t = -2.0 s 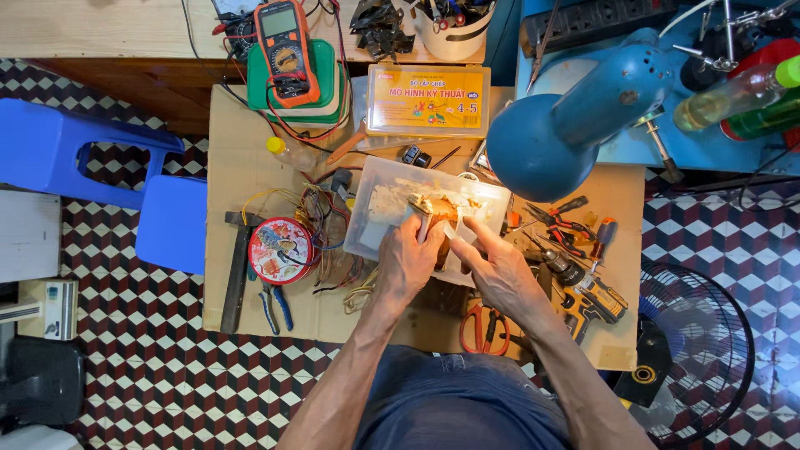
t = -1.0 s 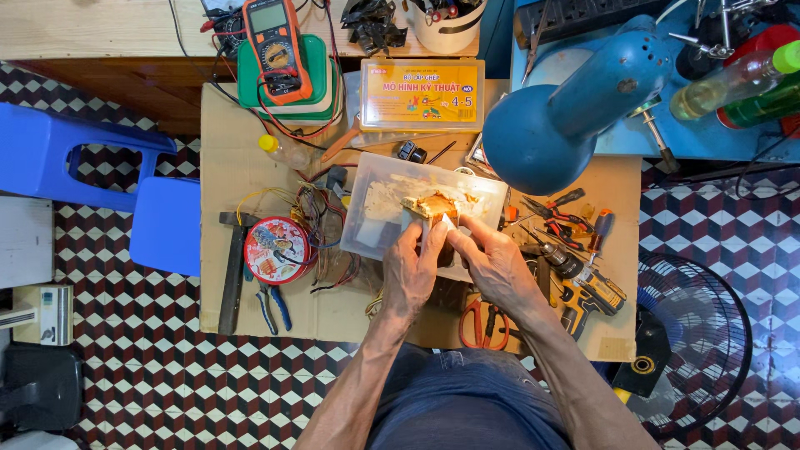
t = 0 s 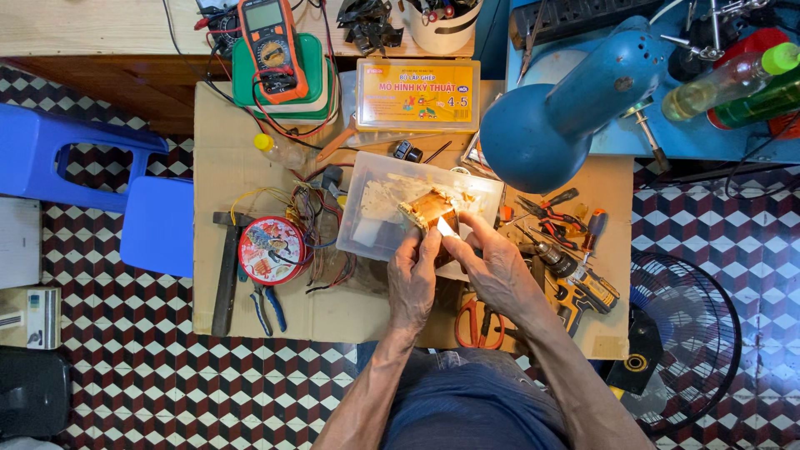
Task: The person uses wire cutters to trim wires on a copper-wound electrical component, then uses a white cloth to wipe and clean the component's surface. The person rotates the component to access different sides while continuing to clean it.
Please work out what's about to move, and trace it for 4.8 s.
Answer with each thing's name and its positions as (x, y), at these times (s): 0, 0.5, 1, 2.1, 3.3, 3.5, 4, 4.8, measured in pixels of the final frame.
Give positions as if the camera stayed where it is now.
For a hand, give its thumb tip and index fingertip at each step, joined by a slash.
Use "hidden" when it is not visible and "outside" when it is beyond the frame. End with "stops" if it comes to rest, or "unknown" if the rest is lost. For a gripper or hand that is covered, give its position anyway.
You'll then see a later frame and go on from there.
copper-wound transformer coil with lead wires: (429, 210) (426, 211) (422, 212) (420, 213) (428, 210) (429, 210) (435, 232) (415, 218)
green-handled knife: (450, 231) (448, 232) (448, 232) (446, 231) (450, 221) (452, 221) (506, 194) (449, 234)
right hand: (448, 241)/(451, 218) (449, 243)/(450, 218) (450, 242)/(455, 215) (447, 242)/(452, 216) (447, 232)/(456, 208) (450, 232)/(461, 210) (500, 205)/(498, 198) (448, 245)/(451, 220)

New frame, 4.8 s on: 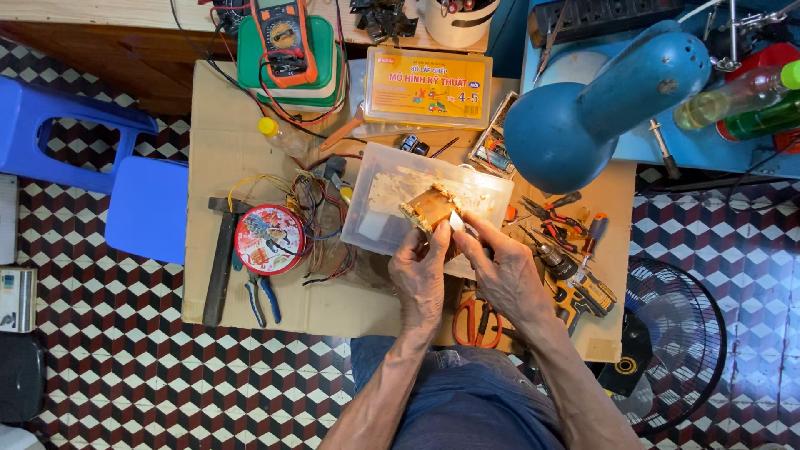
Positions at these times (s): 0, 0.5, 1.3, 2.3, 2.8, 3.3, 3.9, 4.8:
copper-wound transformer coil with lead wires: (429, 210) (434, 212) (446, 218) (439, 227) (452, 244) (448, 237) (431, 230) (415, 229)
green-handled knife: (462, 228) (467, 231) (498, 287) hidden hidden hidden hidden hidden
piece of yellowish-brown insulating tape: hidden hidden hidden hidden (472, 214) (488, 199) (480, 207) (531, 198)
left hand: (442, 226)/(448, 225) (449, 231)/(446, 232) (441, 224)/(436, 238) (444, 224)/(430, 241) (447, 237)/(422, 254) (435, 241)/(432, 239) (426, 209)/(422, 214) (383, 191)/(409, 205)
right hand: (462, 238)/(465, 213) (464, 239)/(467, 218) (477, 235)/(476, 246) (453, 239)/(457, 218) (482, 212)/(478, 221) (482, 213)/(472, 207) (463, 214)/(456, 215) (515, 228)/(501, 224)

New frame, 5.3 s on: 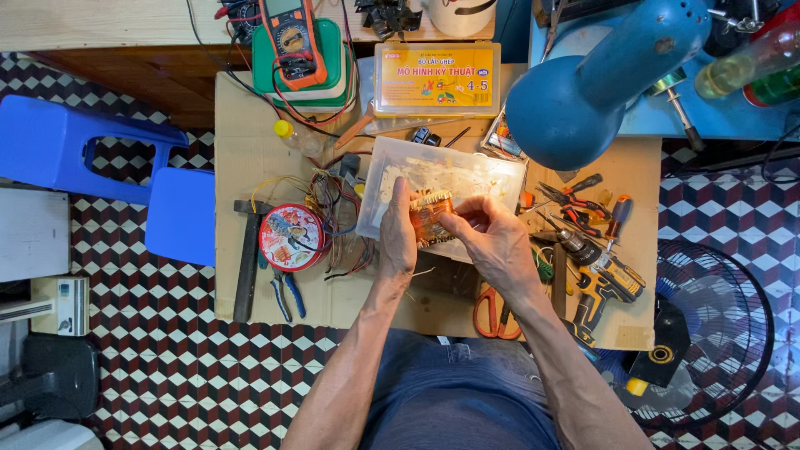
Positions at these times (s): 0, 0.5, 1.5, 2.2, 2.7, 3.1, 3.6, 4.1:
copper-wound transformer coil with lead wires: (431, 220) (438, 213) (460, 202) (461, 205) (462, 203) (472, 204) (440, 194) (441, 204)
left hand: (396, 186)/(422, 204) (407, 186)/(426, 191) (458, 233)/(447, 179) (455, 229)/(453, 181) (453, 229)/(455, 180) (461, 227)/(461, 181) (458, 192)/(418, 181) (425, 194)/(428, 187)
right hand: (449, 219)/(454, 218) (466, 204)/(461, 205) (490, 201)/(490, 186) (490, 179)/(485, 188) (491, 186)/(495, 177) (499, 182)/(498, 192) (538, 220)/(538, 205) (483, 234)/(483, 222)

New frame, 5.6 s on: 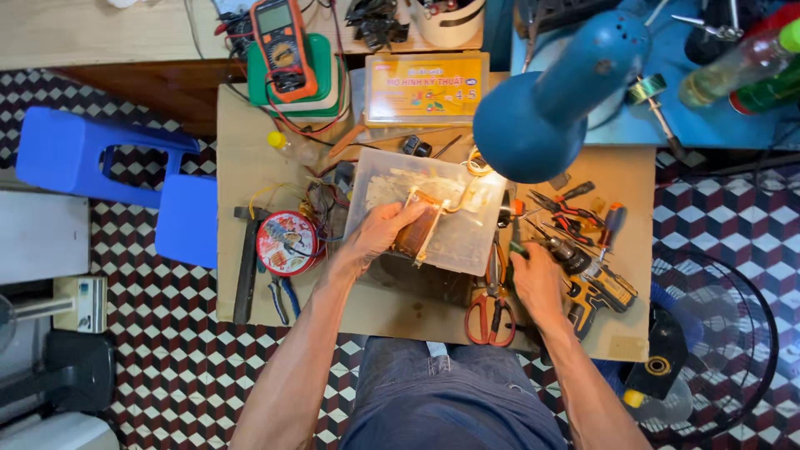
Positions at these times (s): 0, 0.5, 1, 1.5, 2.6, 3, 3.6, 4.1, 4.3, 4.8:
copper-wound transformer coil with lead wires: (421, 226) (430, 224) (421, 227) (413, 230) (401, 215) (397, 212) (399, 211) (403, 212) stops
green-handled knife: (519, 251) (484, 264) (448, 266) (442, 270) (432, 255) (433, 251) (435, 246) (436, 247) (436, 247) (444, 248)
left hand: (420, 204)/(424, 224) (425, 223)/(430, 229) (401, 236)/(417, 227) (397, 248)/(406, 230) (386, 237)/(408, 228) (385, 230)/(406, 221) (392, 226)/(407, 226) (396, 224)/(414, 225) (396, 224)/(419, 226) (405, 230)/(420, 225)
right hand: (516, 253)/(522, 248) (482, 271)/(482, 247) (419, 263)/(439, 223) (409, 270)/(430, 233) (400, 257)/(429, 215) (407, 253)/(428, 221) (404, 248)/(428, 215) (404, 247)/(429, 215) (406, 248)/(429, 216) (411, 245)/(437, 223)

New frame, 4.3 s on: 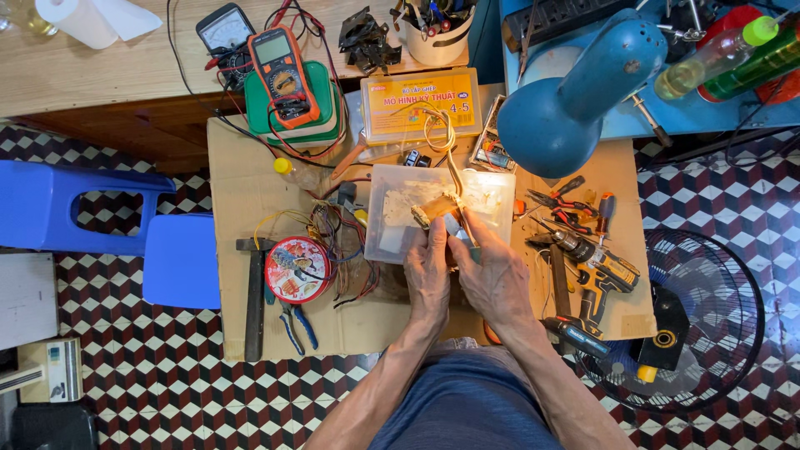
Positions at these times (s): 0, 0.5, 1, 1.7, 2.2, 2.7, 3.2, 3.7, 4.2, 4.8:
left hand: (435, 222)/(451, 222) (446, 226)/(455, 220) (441, 227)/(448, 221) (447, 227)/(453, 223) (442, 226)/(452, 223) (437, 224)/(438, 237) (436, 228)/(440, 235) (435, 225)/(437, 245) stops
right hand: (452, 243)/(467, 210) (457, 239)/(473, 215) (457, 241)/(469, 227) (459, 242)/(472, 236) (461, 242)/(468, 237) (456, 249)/(462, 231) (461, 257)/(456, 241) (453, 252)/(457, 253) (453, 248)/(458, 240) (453, 252)/(457, 245)

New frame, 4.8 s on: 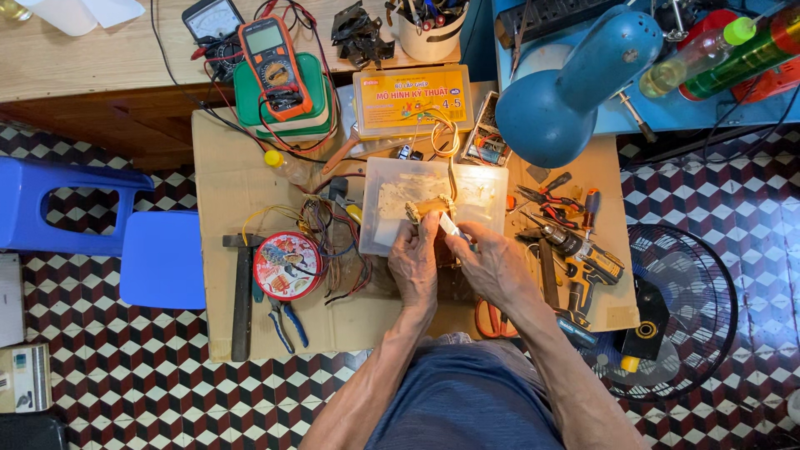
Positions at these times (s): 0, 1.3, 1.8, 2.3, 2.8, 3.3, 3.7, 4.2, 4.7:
copper-wound transformer coil with lead wires: (430, 210) (430, 208) (425, 207) (450, 235) (450, 236) (442, 230) (442, 229) (445, 229) (438, 225)
green-handled knife: (459, 233) (458, 230) (452, 230) (494, 223) (524, 268) (507, 260) (511, 265) (501, 272) (492, 278)
left hand: (432, 216)/(433, 234) (432, 214)/(434, 235) (426, 210)/(426, 237) (451, 227)/(421, 258) (439, 236)/(428, 235) (443, 228)/(438, 210) (439, 222)/(441, 211) (440, 228)/(432, 208) (436, 226)/(414, 203)
right hand: (451, 241)/(454, 235) (455, 240)/(455, 231) (446, 241)/(443, 242) (468, 230)/(470, 222) (503, 209)/(500, 219) (474, 210)/(479, 213) (500, 209)/(495, 213) (492, 234)/(507, 209) (469, 207)/(460, 209)

